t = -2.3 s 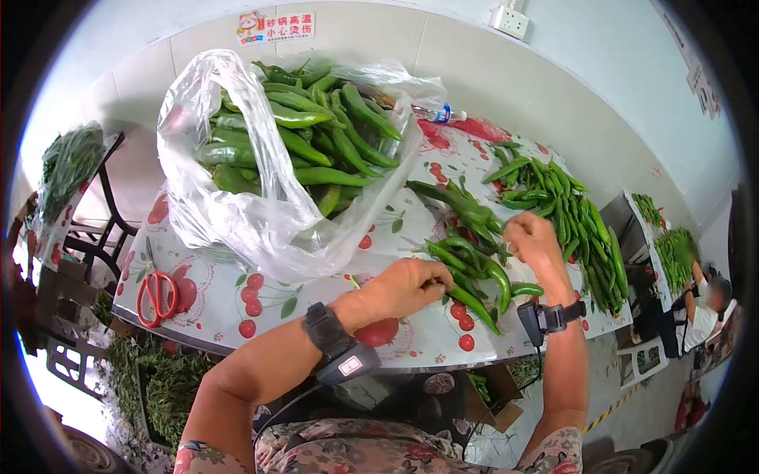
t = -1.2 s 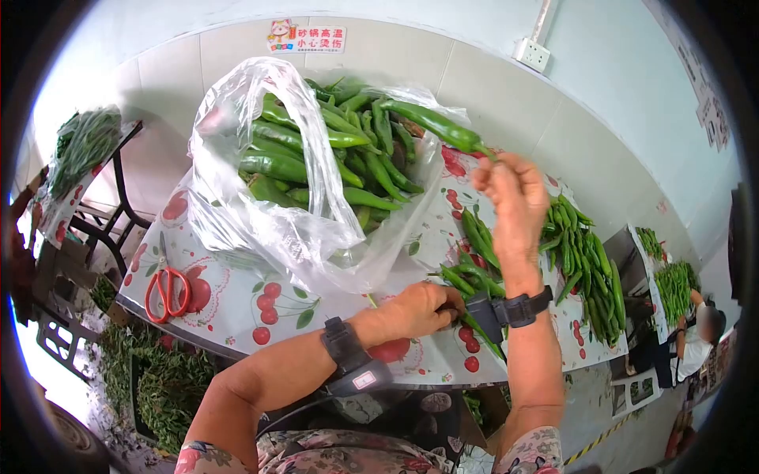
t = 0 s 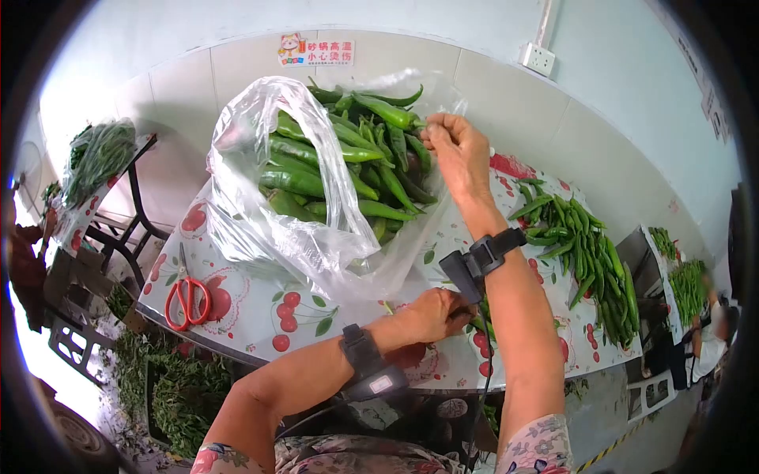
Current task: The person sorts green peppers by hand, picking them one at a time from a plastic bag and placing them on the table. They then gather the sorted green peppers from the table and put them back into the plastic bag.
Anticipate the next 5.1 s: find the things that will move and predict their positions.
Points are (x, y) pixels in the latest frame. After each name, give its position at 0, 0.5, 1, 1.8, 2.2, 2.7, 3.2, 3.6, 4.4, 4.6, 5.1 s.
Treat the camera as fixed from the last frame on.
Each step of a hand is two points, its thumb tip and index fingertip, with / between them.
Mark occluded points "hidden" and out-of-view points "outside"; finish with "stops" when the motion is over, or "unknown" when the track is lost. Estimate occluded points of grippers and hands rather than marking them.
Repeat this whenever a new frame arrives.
curved light green pepper: (519, 310) (519, 310) (519, 310) (474, 299) (462, 299) (461, 308) (450, 307) (440, 296) (524, 254) (528, 190) (375, 119)
small green pepper: (542, 321) (542, 321) (542, 321) (535, 322) (532, 323) (547, 283) (554, 256) (554, 256) hidden hidden hidden
left hand: (463, 323)/(469, 312) (464, 322)/(472, 313) (464, 317)/(470, 311) (475, 303)/(476, 292) (461, 274)/(461, 281) (470, 296)/(467, 292) (468, 286)/(465, 285) (451, 268)/(458, 271) (464, 278)/(476, 287) (475, 304)/(481, 306) (471, 305)/(472, 311)
right hand: (434, 128)/(428, 125) (413, 138)/(412, 120) (528, 284)/(523, 270) (489, 312)/(486, 296) (550, 320)/(541, 302) (552, 302)/(552, 286) (479, 305)/(474, 296) (473, 326)/(467, 291) (559, 274)/(552, 261) (583, 209)/(565, 196) (414, 138)/(411, 121)

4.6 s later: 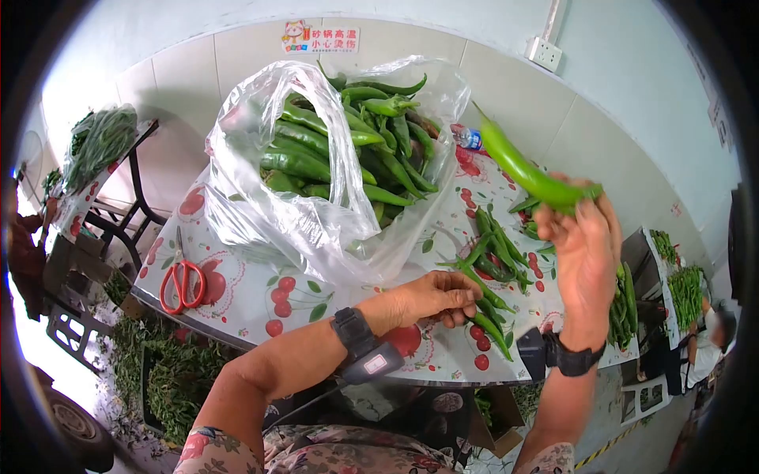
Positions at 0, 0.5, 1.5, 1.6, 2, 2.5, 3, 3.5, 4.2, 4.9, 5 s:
curved light green pepper: (530, 175) (379, 104) (369, 93) stops
bunch of long green peppers: (490, 318) (490, 318) (476, 305) (484, 298) (464, 299) (452, 291) (454, 288) (452, 292) (460, 290) (462, 262) (464, 258)
left hand: (473, 295)/(478, 297) (468, 296)/(469, 302) (458, 273)/(465, 276) (460, 272)/(465, 276) (469, 280)/(469, 282) (461, 269)/(461, 275) (460, 264)/(462, 267) (458, 265)/(461, 271) (465, 273)/(463, 271) (451, 246)/(459, 249) (449, 240)/(461, 244)
right hand: (586, 199)/(568, 185) (415, 122)/(412, 106) (495, 319)/(494, 296) (501, 315)/(499, 293) (469, 301)/(471, 287) (489, 301)/(493, 294) (480, 289)/(478, 282) (496, 296)/(501, 289) (475, 293)/(476, 283) (475, 282)/(479, 254) (482, 278)/(491, 243)

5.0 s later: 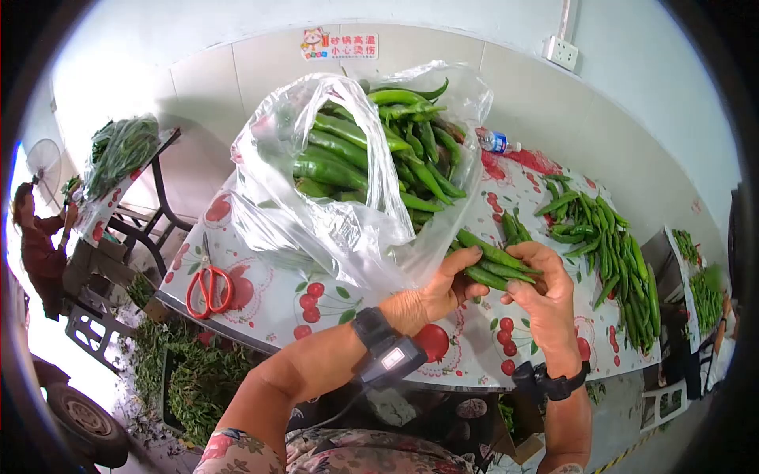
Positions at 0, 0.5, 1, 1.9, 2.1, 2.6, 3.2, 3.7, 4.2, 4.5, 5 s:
bunch of long green peppers: (493, 264) (496, 260) (507, 138) (396, 99) stops
bunch of curved green peppers: hidden hidden hidden (516, 270) (516, 270) (520, 274) (507, 275) (493, 276) (493, 285) (505, 277) (493, 274)
left hand: (478, 246)/(489, 250) (478, 247)/(493, 250) (492, 283)/(497, 286) (479, 272)/(486, 270) (481, 274)/(489, 275) (482, 278)/(490, 279) (487, 282)/(492, 269) (473, 282)/(482, 260) (479, 278)/(489, 263) (485, 265)/(496, 248) (478, 265)/(487, 247)
right hand: (510, 283)/(519, 248) (514, 273)/(515, 254) (541, 149)/(540, 138) (532, 233)/(527, 221) (558, 281)/(555, 267) (537, 295)/(537, 279) (500, 309)/(497, 295) (537, 338)/(533, 316) (533, 350)/(534, 339) (537, 351)/(537, 341) (543, 349)/(542, 340)

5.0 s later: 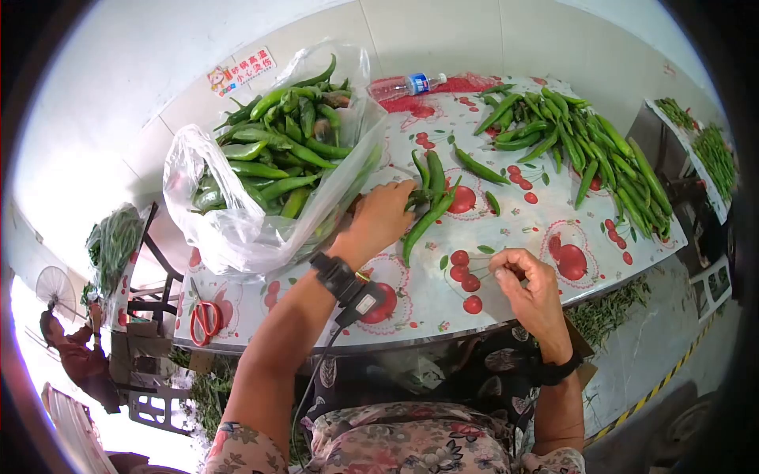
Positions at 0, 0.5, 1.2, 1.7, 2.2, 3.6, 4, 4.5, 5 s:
bunch of curved green peppers: (423, 212) (420, 218) (411, 207) (382, 149) (217, 138) (217, 143) (212, 149) stops
slender green pepper: (435, 174) (435, 174) (435, 174) (435, 174) (435, 174) (435, 174) (435, 174) (424, 191) (422, 216)
left hand: (407, 209)/(410, 188) (409, 223)/(411, 205) (400, 228)/(406, 209) (383, 174)/(389, 162) (198, 126)/(209, 123) (216, 149)/(213, 128) (381, 203)/(397, 177) (410, 241)/(409, 232) (404, 246)/(395, 235)

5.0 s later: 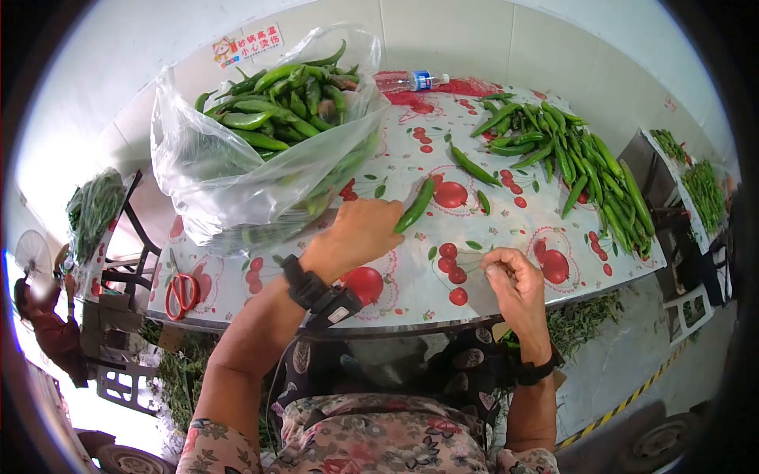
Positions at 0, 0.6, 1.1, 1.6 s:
slender green pepper: (416, 206) (407, 167) (400, 179) (402, 182)
left hand: (395, 234)/(387, 222) (405, 200)/(413, 197) (399, 216)/(405, 209) (407, 222)/(411, 212)
right hand: (490, 268)/(488, 261) (487, 283)/(482, 262) (465, 223)/(467, 221) (491, 162)/(485, 152)

